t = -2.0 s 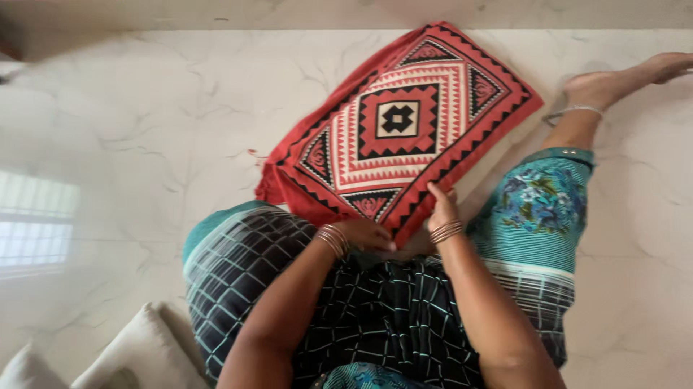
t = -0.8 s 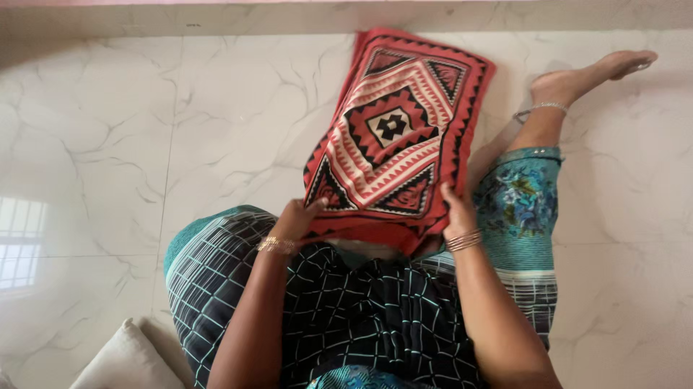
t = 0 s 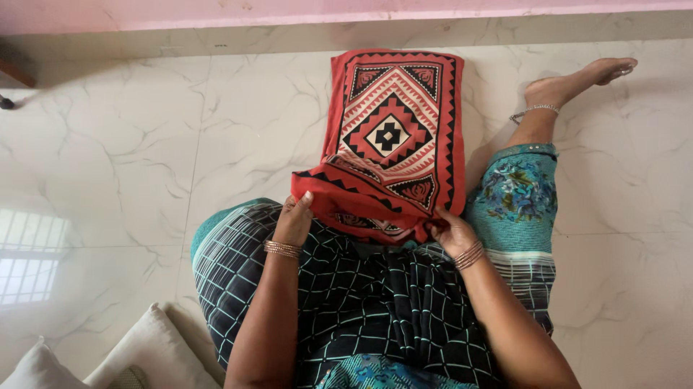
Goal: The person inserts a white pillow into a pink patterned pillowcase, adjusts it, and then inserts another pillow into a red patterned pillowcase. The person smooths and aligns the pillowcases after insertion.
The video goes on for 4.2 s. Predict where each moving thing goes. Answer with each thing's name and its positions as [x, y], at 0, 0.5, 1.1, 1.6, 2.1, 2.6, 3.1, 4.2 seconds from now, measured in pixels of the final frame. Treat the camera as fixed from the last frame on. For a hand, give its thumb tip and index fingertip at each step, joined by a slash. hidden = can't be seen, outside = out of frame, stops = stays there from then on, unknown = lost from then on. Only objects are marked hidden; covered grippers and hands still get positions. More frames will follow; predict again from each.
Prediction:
pillow in red patterned pillowcase: [391, 144] [400, 147] [401, 138] [397, 145] [400, 143] [396, 144] [400, 116] [432, 165]
left hand: [307, 194]/[310, 190] [276, 200]/[281, 187] [259, 210]/[260, 205] [249, 181]/[260, 191] [346, 200]/[325, 202] [339, 192]/[340, 189] [393, 170]/[392, 175] [353, 200]/[334, 201]
right hand: [441, 207]/[434, 204] [543, 208]/[557, 199] [470, 204]/[465, 186] [490, 201]/[481, 183] [458, 185]/[465, 180] [449, 190]/[444, 192] [387, 220]/[387, 198] [457, 238]/[447, 237]

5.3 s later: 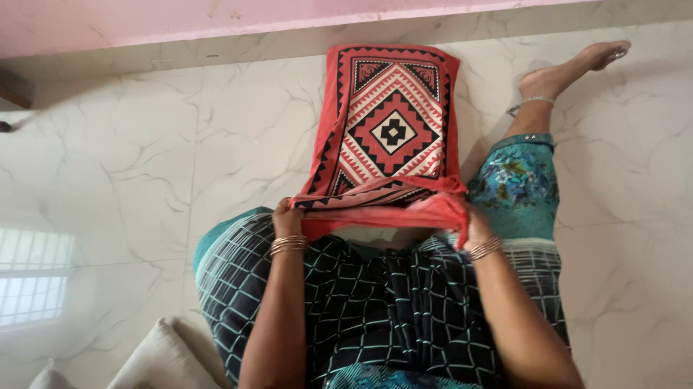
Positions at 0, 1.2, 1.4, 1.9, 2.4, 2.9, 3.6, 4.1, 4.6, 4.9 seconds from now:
pillow in red patterned pillowcase: [390, 140] [390, 145] [392, 144] [390, 147] [391, 148] [388, 132] [390, 127] [383, 145] [379, 153] [383, 147]
left hand: [304, 205]/[303, 202] [331, 215]/[332, 211] [328, 211]/[332, 213] [321, 207]/[326, 209] [341, 229]/[340, 236] [304, 168]/[309, 168] [378, 178]/[355, 154] [374, 198]/[341, 182] [350, 169]/[329, 143] [348, 158]/[311, 141]
right hand: [456, 199]/[446, 201] [460, 210]/[457, 206] [395, 226]/[400, 201] [446, 203]/[472, 162] [450, 220]/[453, 208] [486, 157]/[494, 146] [429, 163]/[453, 145] [433, 178]/[449, 183] [378, 231]/[387, 218] [353, 259]/[369, 216]

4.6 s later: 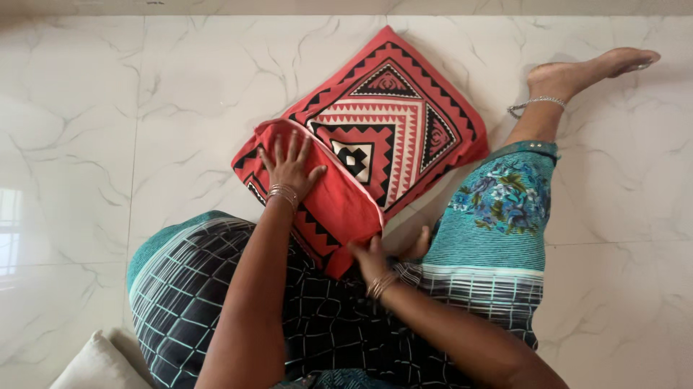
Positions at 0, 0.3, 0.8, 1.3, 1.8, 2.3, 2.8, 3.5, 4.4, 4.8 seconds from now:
pillow in red patterned pillowcase: [361, 151] [365, 144] [365, 142] [363, 142] [358, 127] [339, 125] [332, 129] [349, 148] [361, 187] [377, 245]
left hand: [328, 167]/[306, 136] [327, 154]/[286, 132] [290, 125]/[257, 113] [328, 182]/[277, 169] [323, 159]/[274, 126] [330, 168]/[302, 140] [274, 131]/[223, 118] [244, 136]/[230, 134] [197, 207]/[183, 191] [229, 236]/[216, 200]
right hand: [354, 236]/[365, 219] [323, 273]/[343, 229] [379, 157]/[403, 127] [424, 113]/[450, 89] [452, 115]/[486, 106] [365, 164]/[392, 133] [427, 111]/[456, 97] [460, 161]/[477, 147] [500, 226]/[507, 214] [523, 216]/[523, 205]

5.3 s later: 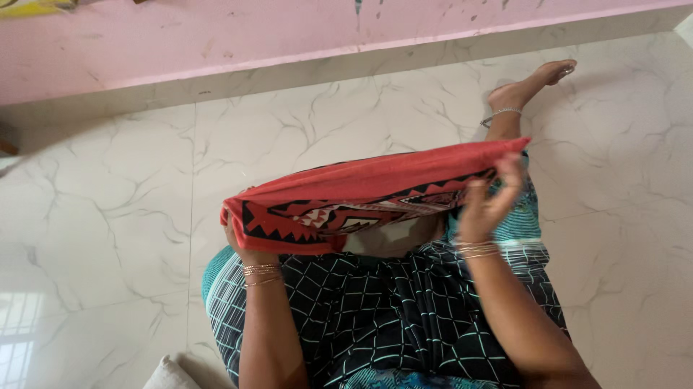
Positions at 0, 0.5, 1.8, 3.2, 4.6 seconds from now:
pillow in red patterned pillowcase: [374, 200] [383, 204] [387, 185] [394, 243] [601, 252]
left hand: [257, 202]/[252, 195] [244, 205]/[251, 206] [283, 216]/[264, 203] [276, 262]/[294, 256] [201, 296]/[168, 291]
right hand: [475, 180]/[501, 161] [354, 188]/[365, 165] [408, 173]/[421, 139] [498, 241]/[483, 236] [512, 207]/[533, 188]

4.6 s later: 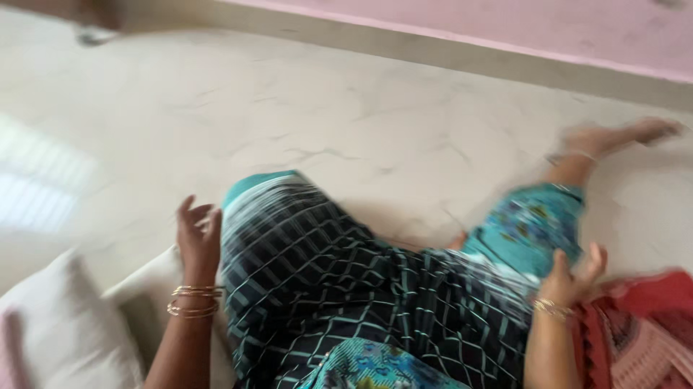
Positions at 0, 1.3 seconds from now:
pink dotted pillowcase: [9, 351] outside
left hand: [223, 214]/[198, 199] [67, 344]/[41, 371]
right hand: [556, 252]/[588, 241] [375, 217]/[379, 200]

